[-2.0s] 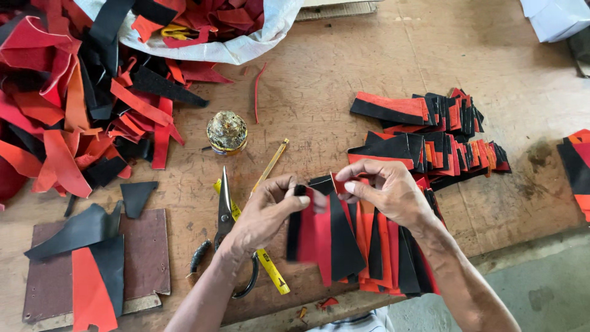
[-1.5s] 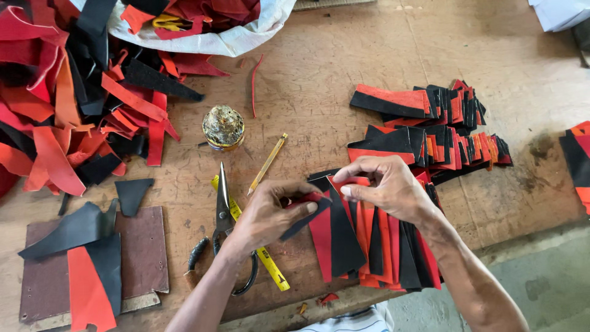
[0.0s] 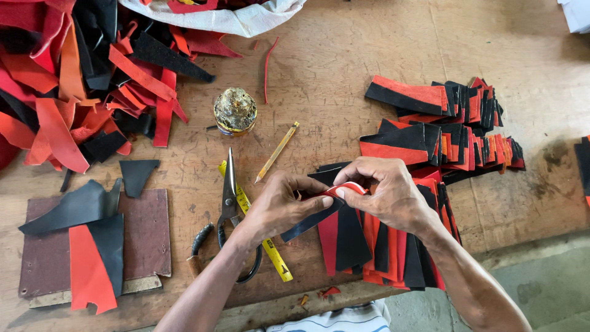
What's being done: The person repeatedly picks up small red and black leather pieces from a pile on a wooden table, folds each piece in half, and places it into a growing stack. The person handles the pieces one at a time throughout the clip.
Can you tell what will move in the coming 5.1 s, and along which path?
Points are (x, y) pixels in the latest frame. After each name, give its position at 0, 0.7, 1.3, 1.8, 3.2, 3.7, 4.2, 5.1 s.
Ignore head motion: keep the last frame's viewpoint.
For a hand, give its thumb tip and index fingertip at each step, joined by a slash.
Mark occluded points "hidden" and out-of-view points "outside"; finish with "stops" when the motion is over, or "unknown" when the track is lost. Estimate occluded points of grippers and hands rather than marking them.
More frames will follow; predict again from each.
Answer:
red and black leather piece: (320, 212) (321, 215) (323, 212) (322, 209) (326, 198) (331, 207) (336, 188) (330, 180)
left hand: (331, 203)/(330, 196) (331, 204)/(330, 197) (332, 208)/(333, 192) (331, 199)/(334, 185) (326, 194)/(325, 191) (336, 203)/(336, 197) (317, 173)/(322, 167) (316, 173)/(322, 168)
right hand: (338, 192)/(339, 184) (339, 194)/(338, 189) (343, 188)/(340, 182) (337, 184)/(336, 174) (337, 188)/(341, 181) (342, 179)/(340, 177) (342, 188)/(338, 170) (335, 173)/(337, 170)

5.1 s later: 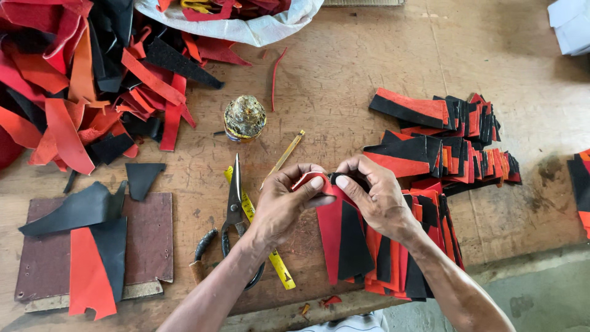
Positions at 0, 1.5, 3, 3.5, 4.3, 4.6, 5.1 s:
red and black leather piece: (332, 187) (329, 189) (334, 193) (333, 197) (339, 209) (344, 206) (320, 200)
left hand: (319, 179)/(324, 175) (322, 185)/(328, 180) (321, 184)/(324, 169) (327, 195)/(323, 176) (325, 195)/(330, 182) (327, 187)/(328, 171) (310, 173)/(305, 169)
right hand: (337, 180)/(339, 177) (334, 185)/(338, 183) (342, 190)/(340, 182) (338, 198)/(341, 196) (334, 197)/(339, 197) (345, 189)/(346, 176) (396, 259)/(392, 243)

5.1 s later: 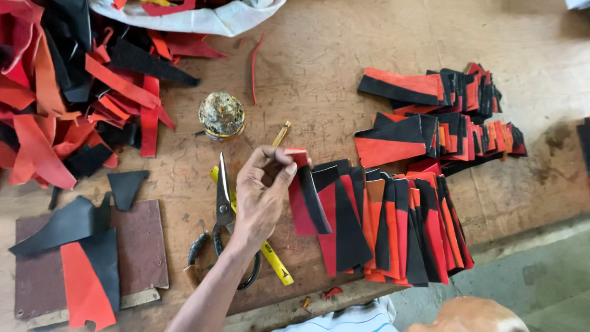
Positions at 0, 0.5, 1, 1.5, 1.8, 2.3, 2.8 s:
red and black leather piece: (306, 194) (302, 179) (312, 183) (312, 177) (320, 175) (331, 199) (331, 197)
left hand: (294, 167)/(288, 163) (304, 179)/(291, 144) (313, 187)/(308, 156) (312, 182)/(305, 152) (306, 175)/(291, 136) (313, 180)/(314, 159) (313, 177)/(303, 181)
right hand: (382, 255)/(377, 237) (391, 271)/(382, 259) (324, 182)/(317, 158) (321, 181)/(317, 147) (328, 175)/(333, 140) (326, 186)/(319, 165) (328, 183)/(327, 169)

